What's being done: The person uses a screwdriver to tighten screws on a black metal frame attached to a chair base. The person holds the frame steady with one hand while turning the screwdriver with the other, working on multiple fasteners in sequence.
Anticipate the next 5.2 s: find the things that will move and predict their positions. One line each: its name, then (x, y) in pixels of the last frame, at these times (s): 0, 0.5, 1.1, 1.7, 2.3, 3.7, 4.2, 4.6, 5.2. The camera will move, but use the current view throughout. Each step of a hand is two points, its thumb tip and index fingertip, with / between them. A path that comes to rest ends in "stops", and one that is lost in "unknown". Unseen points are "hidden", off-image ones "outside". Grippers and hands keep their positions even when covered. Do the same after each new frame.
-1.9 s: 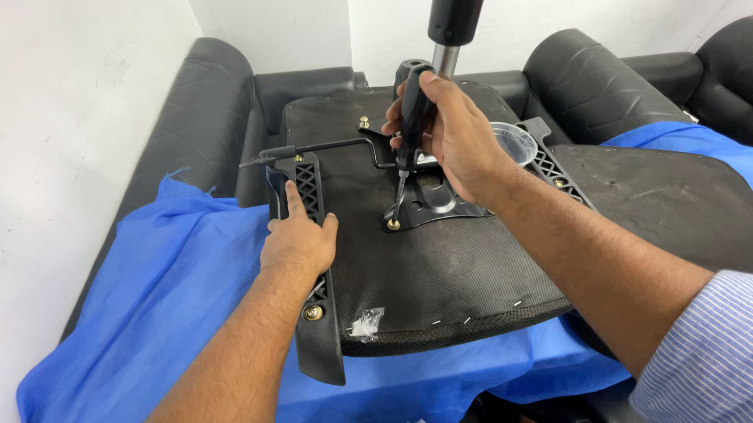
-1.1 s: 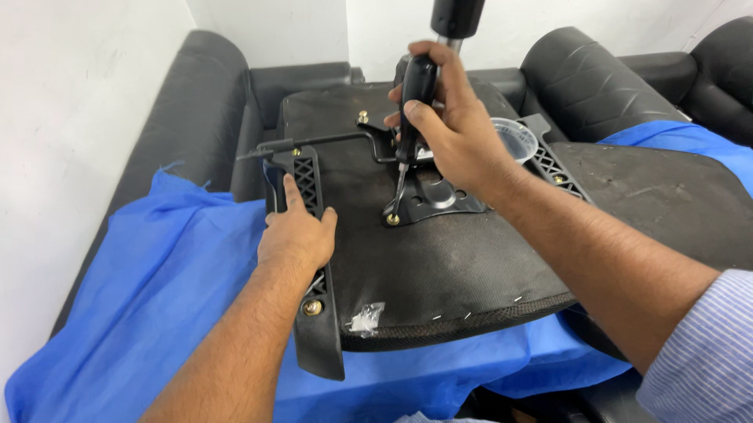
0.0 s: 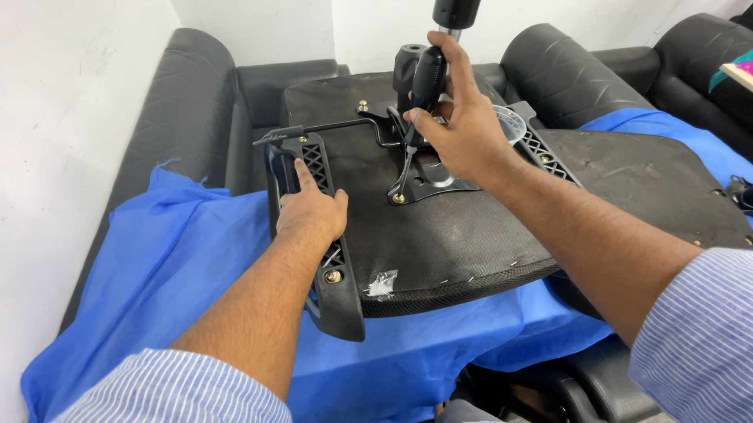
right hand: (415, 111)/(435, 31) (414, 113)/(436, 29) (417, 122)/(439, 32) (417, 125)/(438, 35) (403, 126)/(413, 39) (418, 110)/(435, 40) (408, 123)/(422, 45) (393, 130)/(414, 46) (401, 118)/(411, 45)

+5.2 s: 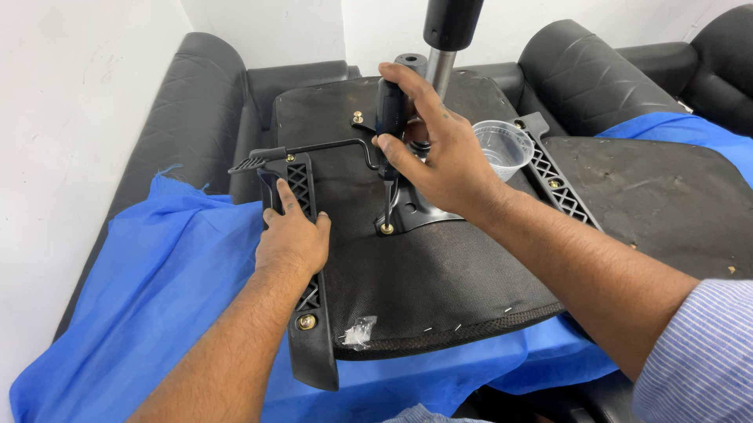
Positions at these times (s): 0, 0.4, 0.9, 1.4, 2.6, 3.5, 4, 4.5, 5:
right hand: (380, 143)/(385, 66) (376, 145)/(384, 69) (379, 143)/(390, 56) (375, 144)/(391, 61) (405, 109)/(389, 58) (404, 113)/(394, 59) (395, 119)/(396, 58) (382, 122)/(389, 63) (393, 129)/(394, 59)

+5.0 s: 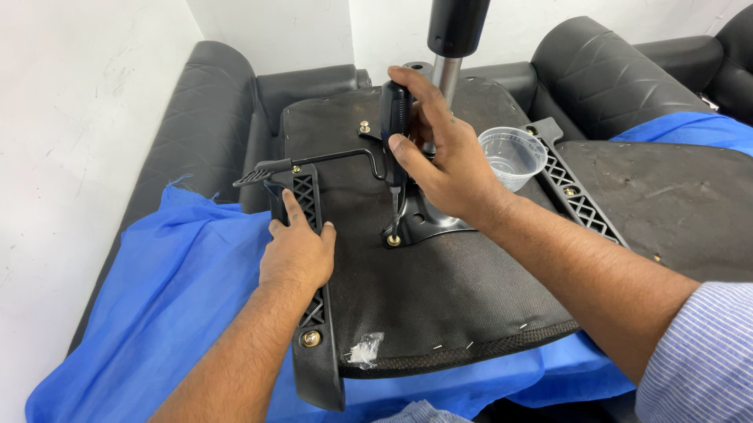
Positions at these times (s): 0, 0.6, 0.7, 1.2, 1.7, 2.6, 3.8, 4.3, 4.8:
right hand: (397, 143)/(397, 72) (396, 144)/(401, 71) (401, 143)/(399, 72) (386, 142)/(395, 71) (386, 151)/(391, 71) (391, 134)/(390, 78) (394, 136)/(388, 78) (408, 124)/(399, 78) (389, 136)/(396, 83)

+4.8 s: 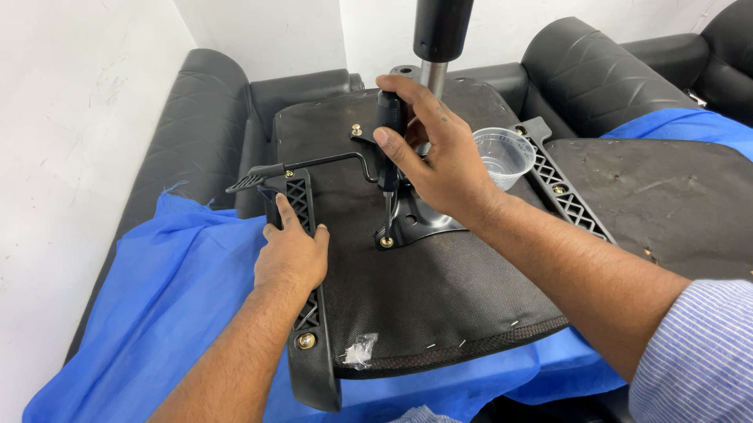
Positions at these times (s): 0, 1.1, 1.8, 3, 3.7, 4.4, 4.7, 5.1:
right hand: (377, 136)/(382, 83) (395, 151)/(396, 75) (388, 156)/(393, 76) (394, 160)/(403, 77) (389, 170)/(395, 90) (396, 136)/(384, 91) (388, 138)/(384, 90) (387, 136)/(386, 96)

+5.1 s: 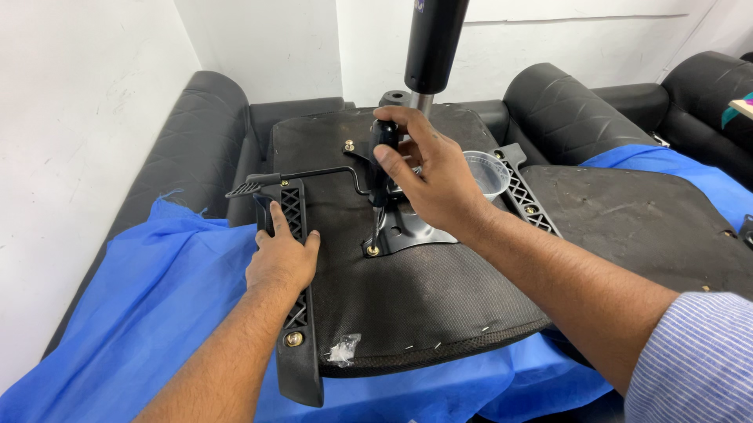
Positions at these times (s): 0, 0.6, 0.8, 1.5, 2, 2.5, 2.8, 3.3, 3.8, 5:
black-handled screwdriver: (379, 174) (382, 167) stops
left hand: (313, 235)/(270, 203) (322, 237)/(260, 211) (321, 238)/(263, 214) (334, 240)/(296, 199) (379, 244)/(365, 243) (374, 249)/(367, 244) stops
right hand: (377, 149)/(377, 114) (388, 143)/(386, 114) (410, 127)/(393, 114) (415, 125)/(387, 123) (407, 123)/(379, 125) (406, 123)/(382, 125) (405, 126)/(378, 138) (404, 128)/(367, 136) (398, 130)/(374, 136) (404, 126)/(380, 143)

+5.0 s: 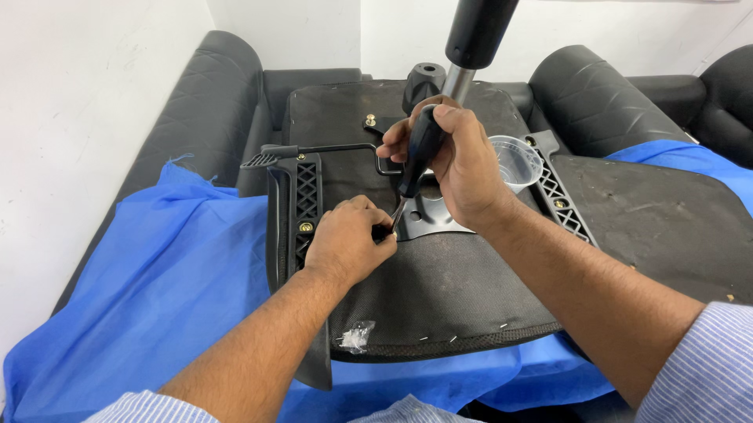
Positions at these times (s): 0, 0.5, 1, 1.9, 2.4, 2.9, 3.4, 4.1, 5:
right hand: (442, 111)/(412, 128) (446, 108)/(414, 123) (440, 108)/(406, 127) (435, 105)/(389, 131) (440, 103)/(389, 126) (436, 109)/(391, 129) (433, 117)/(393, 125) (445, 111)/(394, 128) (424, 112)/(401, 128)

